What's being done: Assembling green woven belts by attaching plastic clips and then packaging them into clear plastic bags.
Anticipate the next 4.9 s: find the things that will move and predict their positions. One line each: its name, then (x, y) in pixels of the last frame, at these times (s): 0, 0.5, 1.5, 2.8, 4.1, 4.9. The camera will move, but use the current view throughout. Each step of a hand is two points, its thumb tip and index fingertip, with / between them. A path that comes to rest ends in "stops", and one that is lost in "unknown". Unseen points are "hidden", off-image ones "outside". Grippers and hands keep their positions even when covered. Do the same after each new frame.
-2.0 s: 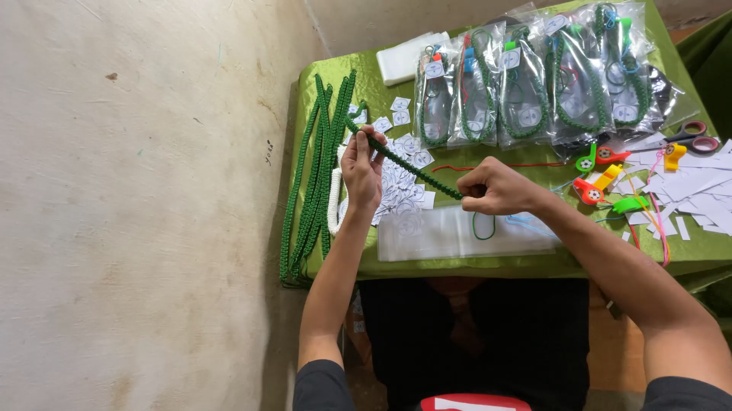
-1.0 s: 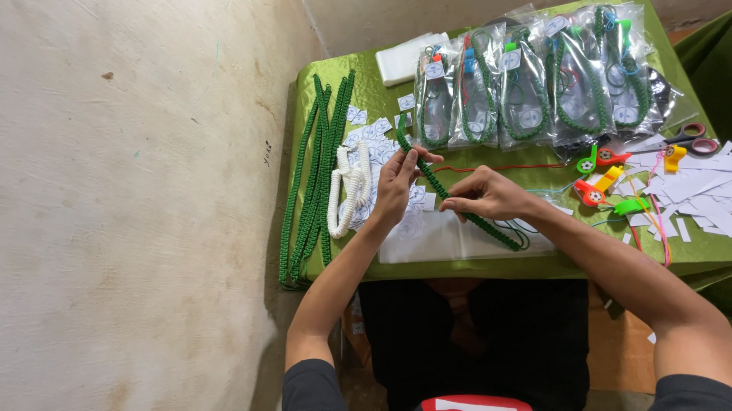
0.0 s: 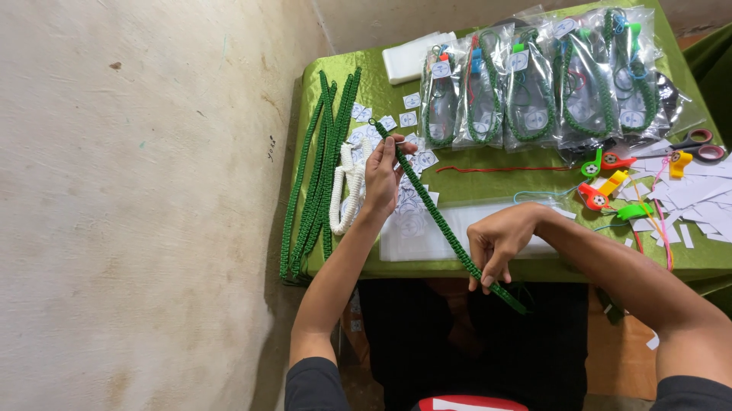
green woven belt: (443, 225) (435, 226) (411, 217) (419, 218) (407, 224) (402, 227)
green plastic whistle with blue string: (591, 166) (591, 166) (590, 165) (467, 148) (541, 116) (488, 154)
left hand: (388, 140)/(401, 139) (392, 142)/(398, 133) (412, 145)/(424, 148) (451, 186)/(430, 180) (446, 175)/(420, 185) (417, 155)/(408, 181)
right hand: (486, 286)/(482, 291) (490, 293)/(487, 296) (577, 159)/(633, 161) (475, 156)/(475, 141) (557, 111)/(540, 109) (494, 147)/(483, 147)

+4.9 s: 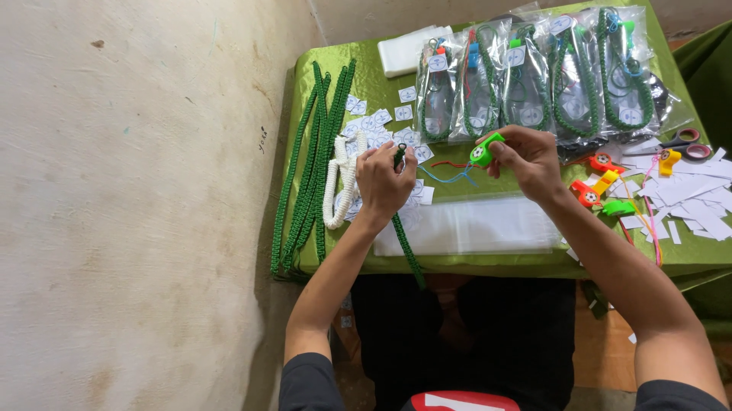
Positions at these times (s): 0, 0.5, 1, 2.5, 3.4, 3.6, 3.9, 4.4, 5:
green plastic whistle with blue string: (485, 151) (470, 161) (494, 143) (465, 180) (474, 177) stops
left hand: (412, 150)/(403, 177) (454, 185)/(417, 196) (454, 185)/(419, 197) (441, 169)/(412, 183) (437, 164)/(438, 188) (441, 166)/(444, 183) (443, 171)/(444, 187) (452, 179)/(449, 185) (451, 176)/(453, 177)
right hand: (491, 144)/(479, 143) (476, 154)/(466, 154) (503, 135)/(489, 133) (469, 168)/(459, 158) (454, 175)/(450, 173) (455, 173)/(452, 170) (456, 173)/(453, 167) (457, 176)/(456, 168) (458, 180)/(458, 167)

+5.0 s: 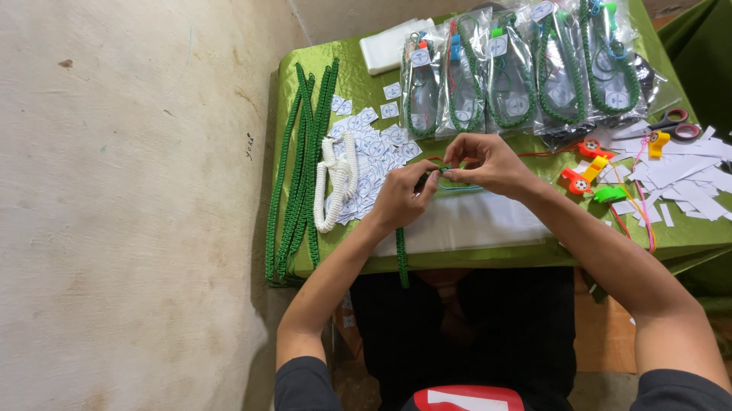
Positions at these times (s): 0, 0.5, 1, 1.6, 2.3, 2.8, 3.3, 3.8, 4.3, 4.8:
green woven belt: (399, 229) (397, 222) (397, 220) (396, 217) (396, 213) (393, 211) (394, 215) (396, 219) stops
green plastic whistle with blue string: (462, 172) (462, 173) (427, 151) (425, 172) (428, 174) (416, 152) (422, 150) (430, 177) (433, 180) (437, 184)
left hand: (440, 171)/(442, 172) (411, 155)/(428, 148) (412, 152)/(426, 153) (415, 155)/(426, 161) (412, 155)/(422, 161) (398, 144)/(407, 141) (416, 151)/(418, 143) (434, 168)/(433, 163) (429, 168)/(436, 170) (435, 174)/(439, 174)
right hand: (447, 175)/(446, 162) (477, 131)/(468, 125) (571, 83)/(568, 73) (500, 123)/(486, 109) (435, 162)/(429, 159) (434, 168)/(428, 166) (437, 177)/(428, 177) (454, 144)/(449, 144) (439, 163)/(431, 160) (439, 170)/(438, 167)

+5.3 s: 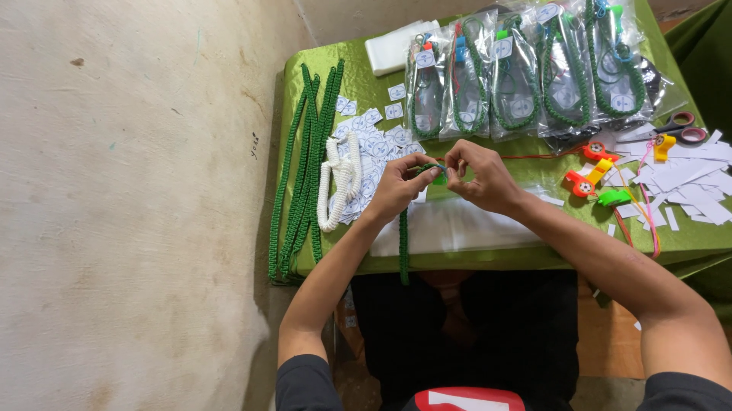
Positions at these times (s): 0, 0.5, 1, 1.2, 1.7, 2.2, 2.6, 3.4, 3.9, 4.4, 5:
green woven belt: (404, 219) (401, 220) (403, 223) (402, 223) (402, 223) (402, 223) (403, 223) (409, 224) (410, 226) (411, 223) (401, 200)
green plastic whistle with blue string: (440, 178) (438, 175) hidden hidden hidden hidden (441, 173) (443, 196) (444, 206) (445, 198) (485, 145)
left hand: (438, 170)/(441, 165) (436, 168)/(437, 160) (436, 168)/(436, 160) (436, 168)/(436, 159) (437, 168)/(438, 158) (439, 168)/(438, 158) (441, 169)/(440, 162) (450, 184)/(448, 182) (455, 193)/(450, 195) (450, 186)/(447, 188) (432, 170)/(434, 159)
right hand: (448, 170)/(448, 169) (445, 171)/(447, 171) (443, 169)/(442, 170) (441, 171)/(441, 166) (443, 170)/(441, 165) (448, 168)/(448, 170) (456, 156)/(454, 158) (459, 146)/(458, 147) (453, 153)/(453, 157) (463, 140)/(462, 144) (524, 107)/(521, 105)

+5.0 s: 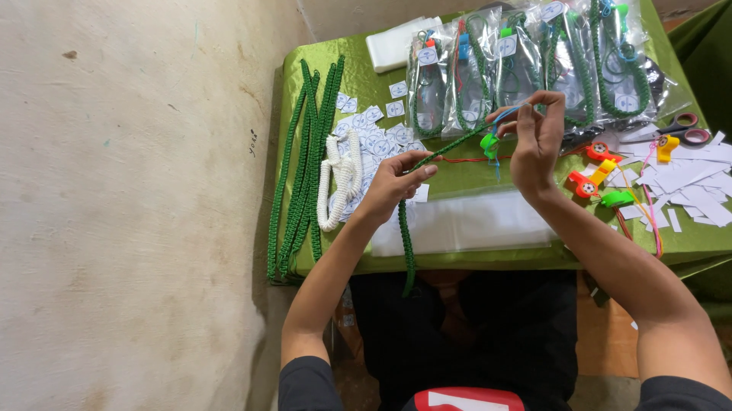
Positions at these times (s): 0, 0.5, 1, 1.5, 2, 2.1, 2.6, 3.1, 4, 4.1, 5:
green woven belt: (403, 199) (419, 161) (360, 124) (345, 146) (364, 178) (370, 180) (386, 196) (417, 176) (456, 174) (457, 175) (472, 154)
green plastic whistle with blue string: (489, 144) (530, 134) (503, 157) (459, 194) (469, 234) (468, 234) (478, 241) (507, 212) (553, 166) (558, 161) (570, 159)
left hand: (435, 169)/(437, 158) (422, 160)/(416, 179) (348, 135)/(364, 130) (328, 140)/(352, 144) (341, 146)/(349, 165) (339, 151)/(348, 167) (332, 156)/(346, 167) (346, 141)/(365, 142) (444, 174)/(431, 167) (447, 178)/(434, 169) (438, 225)/(440, 200)
right hand: (529, 106)/(526, 104) (569, 89)/(567, 86) (502, 116)/(500, 111) (429, 204)/(425, 199) (435, 211)/(426, 214) (437, 215)/(426, 220) (438, 233)/(435, 240) (473, 180)/(472, 182) (476, 183)/(481, 167) (468, 186)/(470, 166) (481, 164)/(475, 153)

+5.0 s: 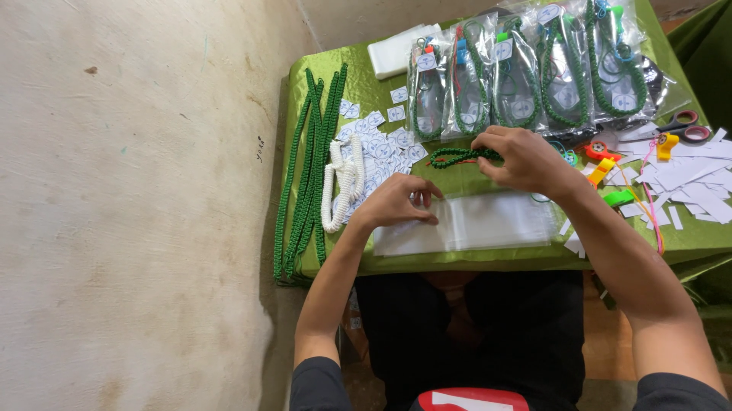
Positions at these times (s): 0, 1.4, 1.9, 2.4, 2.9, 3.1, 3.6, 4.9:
green woven belt: (471, 154) (481, 135) (469, 144) (483, 122) (481, 125) (479, 130) (467, 141) (454, 169)
green plastic whistle with blue string: (568, 158) (558, 159) hidden hidden hidden (577, 154) (571, 151) (550, 163)
clear plastic bag: (457, 221) (440, 150) (404, 178) (395, 231) (432, 226) (442, 223) (445, 227) (430, 228)
left hand: (439, 225)/(441, 200) (412, 152)/(403, 133) (365, 143)/(378, 138) (422, 198)/(429, 208) (438, 182)/(443, 182) (445, 182)/(446, 190) (448, 189)/(444, 188) (448, 188)/(449, 186)
right hand: (480, 164)/(474, 154) (470, 158)/(472, 155) (482, 147)/(470, 156) (492, 130)/(477, 114) (487, 131)/(473, 114) (486, 137)/(471, 122) (483, 138)/(468, 133) (462, 173)/(440, 161)

